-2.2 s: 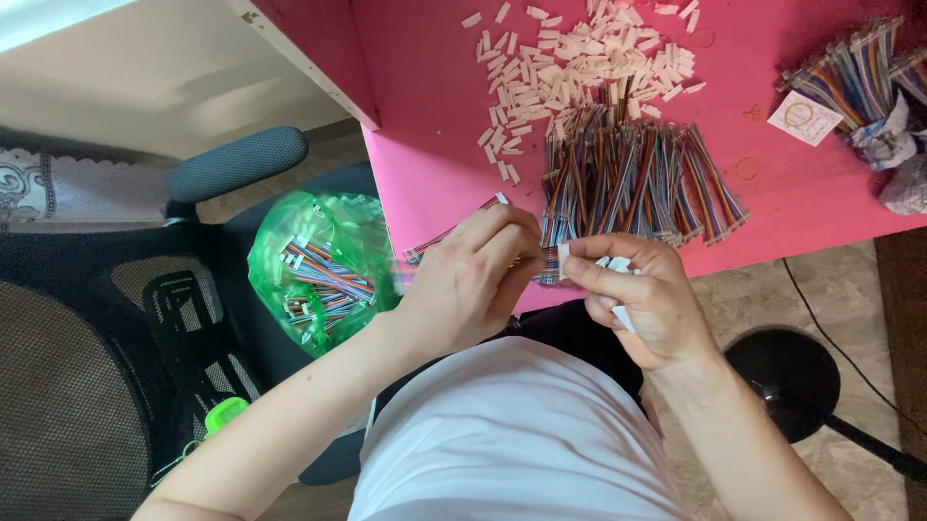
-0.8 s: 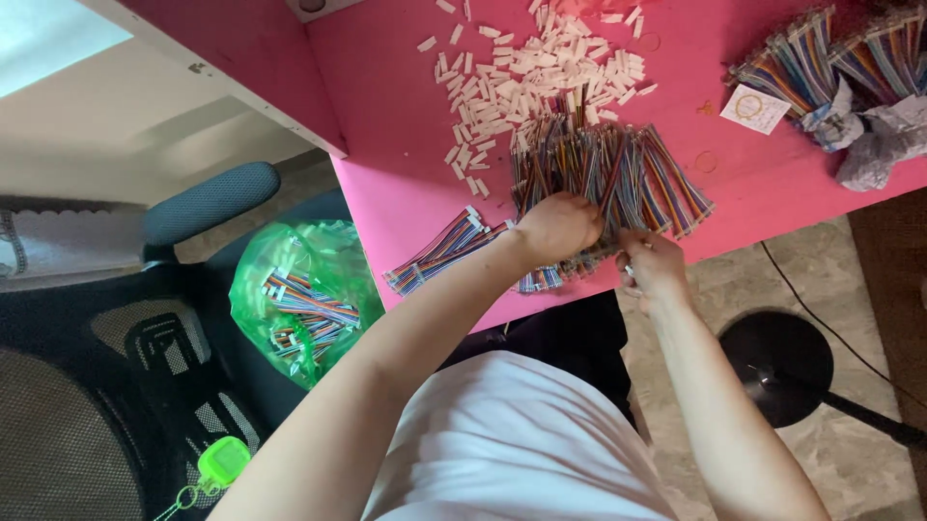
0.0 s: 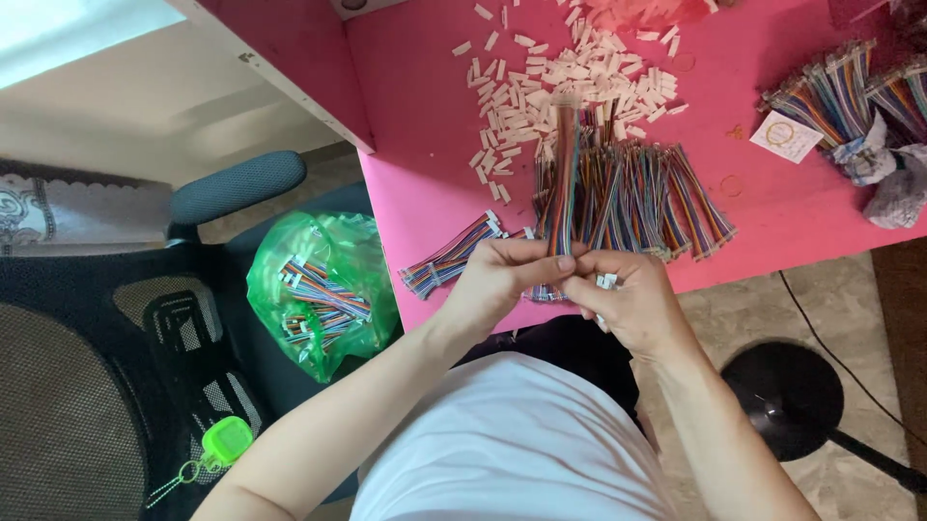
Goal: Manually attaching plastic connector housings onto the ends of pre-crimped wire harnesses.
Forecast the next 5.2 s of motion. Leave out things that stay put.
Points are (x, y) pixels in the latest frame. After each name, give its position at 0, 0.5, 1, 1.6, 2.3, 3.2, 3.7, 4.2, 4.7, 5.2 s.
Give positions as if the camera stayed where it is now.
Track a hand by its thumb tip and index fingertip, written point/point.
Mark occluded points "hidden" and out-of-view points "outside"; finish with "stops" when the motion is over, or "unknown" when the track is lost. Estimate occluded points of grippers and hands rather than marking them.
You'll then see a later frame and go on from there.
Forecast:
rainbow ribbon cable: (565, 181) (524, 235) (525, 309) (513, 311) (508, 316) (504, 315) (500, 301) (481, 300) (484, 329) (489, 335)
handful of white connector housings: (605, 285) (593, 311) (625, 288) (621, 298) (617, 292) (613, 297) (606, 290) (595, 280) (585, 325) (575, 284)
left hand: (564, 262)/(576, 262) (505, 176)/(529, 183) (570, 276)/(573, 279) (562, 275)/(565, 287) (547, 264)/(561, 269) (549, 263)/(565, 276) (537, 253)/(554, 254) (525, 250)/(539, 259) (533, 300)/(546, 306) (539, 309)/(551, 319)
right hand: (565, 281)/(565, 288) (544, 317)/(558, 329) (584, 226)/(566, 240) (590, 229)/(559, 254) (598, 230)/(606, 291) (578, 233)/(547, 247) (588, 234)/(589, 276) (603, 236)/(552, 231) (565, 281)/(547, 273) (560, 285)/(545, 279)

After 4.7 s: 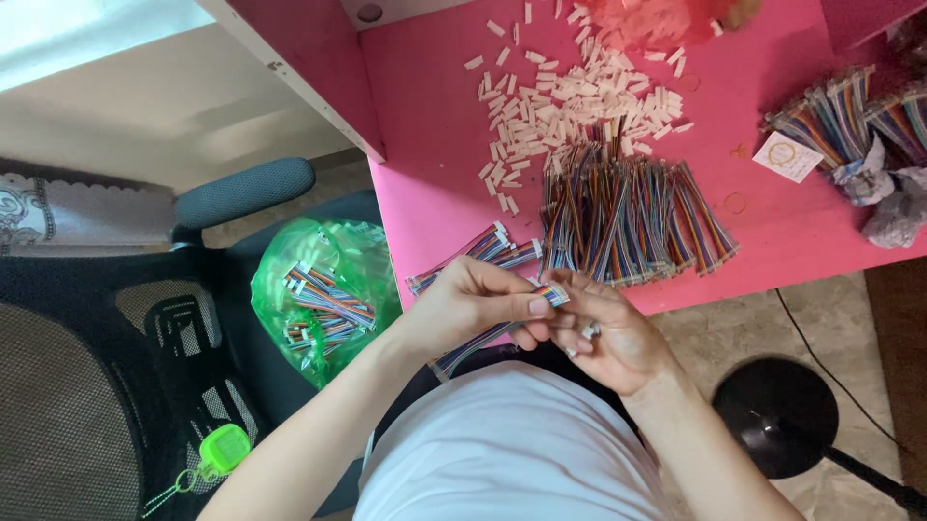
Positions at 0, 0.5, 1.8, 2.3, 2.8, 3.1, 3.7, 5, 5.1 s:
rainbow ribbon cable: (490, 333) (497, 343) (468, 334) (471, 338) (471, 337) (489, 329) (501, 297) (468, 247) (468, 247)
rainbow ribbon cable: hidden hidden hidden hidden hidden hidden hidden (612, 209) (596, 199)
handful of white connector housings: (588, 331) (580, 290) hidden (611, 297) (599, 308) (602, 309) (600, 295) (628, 318) (639, 295)
white connector housing: hidden (551, 286) (560, 300) (558, 301) (546, 307) (550, 304) (555, 286) (511, 233) (511, 233)
left hand: (539, 305)/(551, 311) (545, 314)/(556, 325) (536, 309)/(532, 323) (538, 321)/(526, 332) (536, 318)/(527, 331) (537, 314)/(525, 330) (537, 291)/(522, 299) (591, 269)/(600, 270) (591, 263)/(605, 264)
right hand: (569, 288)/(551, 279) (565, 291)/(549, 285) (580, 302)/(563, 292) (576, 302)/(563, 295) (552, 311)/(545, 303) (555, 308)/(547, 301) (567, 285)/(561, 277) (610, 279)/(608, 297) (600, 281)/(606, 303)

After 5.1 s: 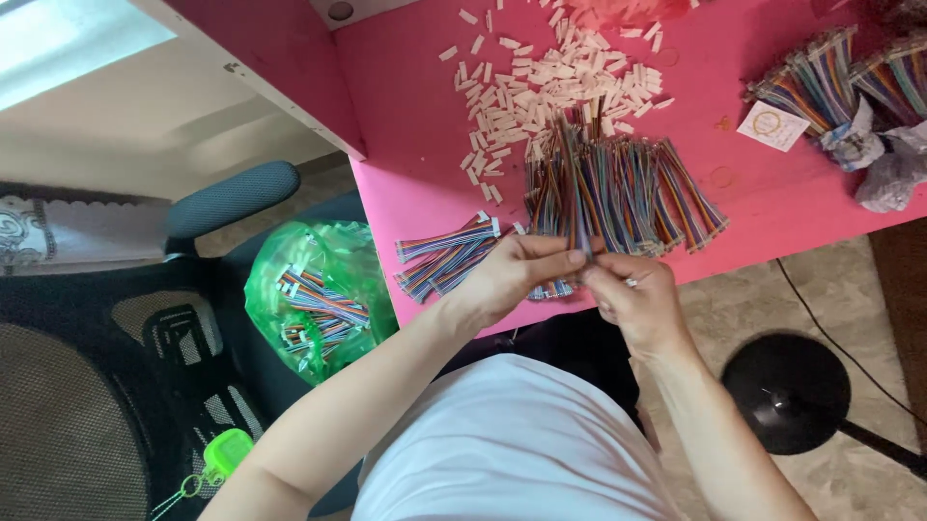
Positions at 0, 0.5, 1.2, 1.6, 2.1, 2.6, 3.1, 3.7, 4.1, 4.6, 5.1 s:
rainbow ribbon cable: (578, 188) (520, 238) (511, 310) (505, 296) (490, 317) (469, 322) (466, 325) (459, 321) stops
handful of white connector housings: (629, 284) (595, 312) (599, 292) (602, 278) (603, 309) (618, 316) (616, 320) (614, 285) (607, 284) (606, 285) (603, 293)
white connector housing: hidden hidden hidden hidden (545, 265) (554, 297) (554, 298) (547, 294) (545, 299) (543, 295) (544, 286)
left hand: (576, 253)/(591, 254) (506, 180)/(533, 189) (556, 261)/(568, 271) (539, 246)/(557, 260) (533, 291)/(548, 295) (526, 312)/(527, 324) (529, 312)/(529, 324) (526, 308)/(524, 322) (524, 313)/(522, 326) (525, 308)/(520, 322) (533, 300)/(521, 314)
right hand: (588, 272)/(596, 294) (551, 308)/(557, 324) (576, 226)/(562, 241) (597, 208)/(562, 238) (573, 262)/(556, 257) (577, 295)/(558, 284) (581, 295)/(561, 289) (574, 294)/(559, 284) (567, 299)/(555, 288) (564, 294)/(552, 286) (557, 290)/(556, 285)

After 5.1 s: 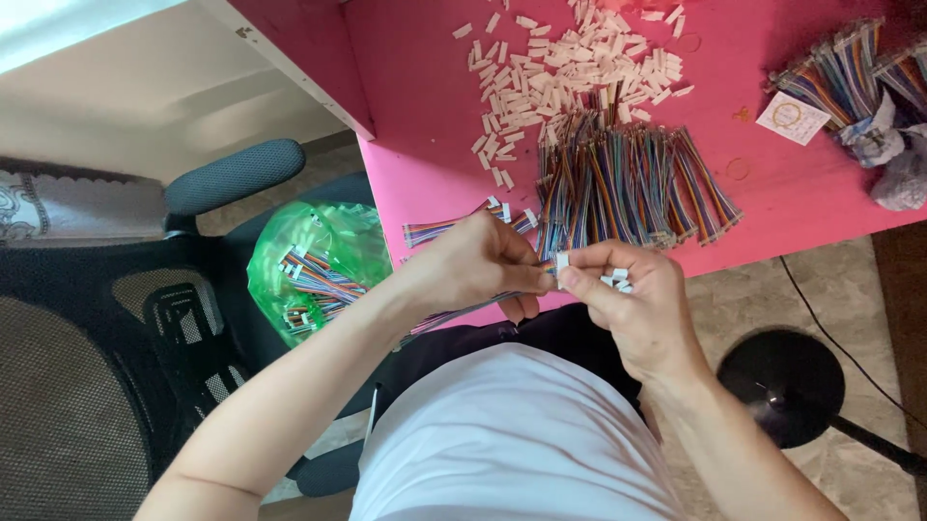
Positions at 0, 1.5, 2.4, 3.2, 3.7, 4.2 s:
rainbow ribbon cable: (471, 304) (447, 189) stops
rainbow ribbon cable: hidden hidden (539, 210) (537, 301) (534, 308) (529, 299)
handful of white connector housings: (617, 279) (666, 283) (603, 294) hidden hidden hidden
white connector housing: (562, 269) (463, 140) stops
left hand: (547, 284)/(534, 298) (564, 248)/(582, 228) (551, 212)/(570, 224) (585, 262)/(583, 280) (579, 262)/(587, 273) (571, 256)/(584, 262)
right hand: (570, 276)/(569, 270) (650, 229)/(634, 237) (559, 288)/(566, 307) (604, 209)/(573, 226) (592, 217)/(572, 230) (610, 207)/(619, 255)

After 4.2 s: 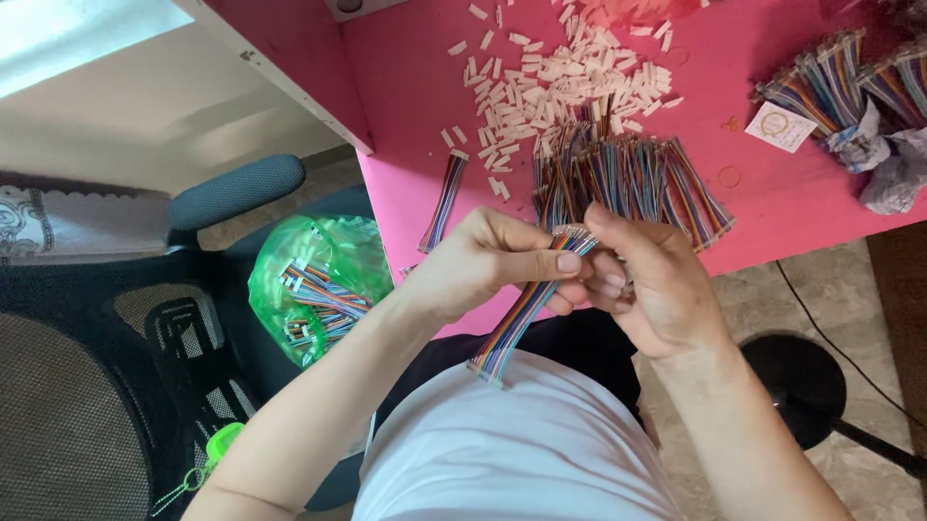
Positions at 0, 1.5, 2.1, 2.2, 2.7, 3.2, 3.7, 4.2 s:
rainbow ribbon cable: (527, 307) (492, 322) (490, 320) (485, 317) (492, 325) (487, 318) (477, 315) (470, 314)
handful of white connector housings: hidden (601, 289) (605, 302) (606, 303) (593, 302) (609, 286) (618, 283) (627, 280)
white connector housing: hidden (561, 259) (571, 273) (570, 274) (567, 280) (563, 286) (566, 291) (561, 284)
left hand: (568, 264)/(581, 269) (543, 293)/(553, 302) (544, 295)/(553, 303) (539, 294)/(545, 306) (549, 316)/(555, 324) (547, 313)/(557, 318) (542, 306)/(541, 318) (542, 302)/(533, 315)
right hand: (606, 215)/(615, 262) (576, 253)/(563, 246) (582, 274)/(560, 264) (579, 274)/(564, 267) (560, 279)/(530, 268) (569, 288)/(550, 284) (587, 289)/(572, 281) (579, 285)/(566, 280)

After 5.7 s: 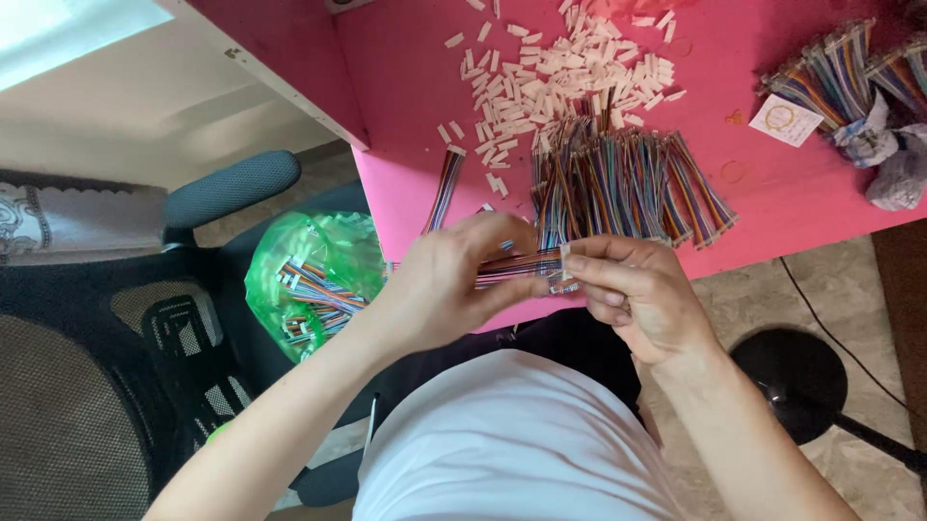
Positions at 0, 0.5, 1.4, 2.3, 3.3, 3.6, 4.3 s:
handful of white connector housings: hidden (632, 270) hidden (620, 270) (605, 272) (605, 272) (597, 273)
white connector housing: (565, 262) (568, 266) (571, 267) (564, 270) (556, 271) (556, 272) (552, 278)
left hand: (542, 288)/(525, 252) (532, 286)/(527, 266) (538, 291)/(528, 278) (536, 290)/(530, 279) (532, 289)/(510, 285) (539, 292)/(523, 298) (532, 285)/(513, 280)
right hand: (581, 262)/(571, 257) (586, 264)/(573, 259) (590, 265)/(576, 259) (583, 268)/(569, 264) (568, 273)/(561, 266) (568, 273)/(561, 266) (561, 278)/(553, 273)

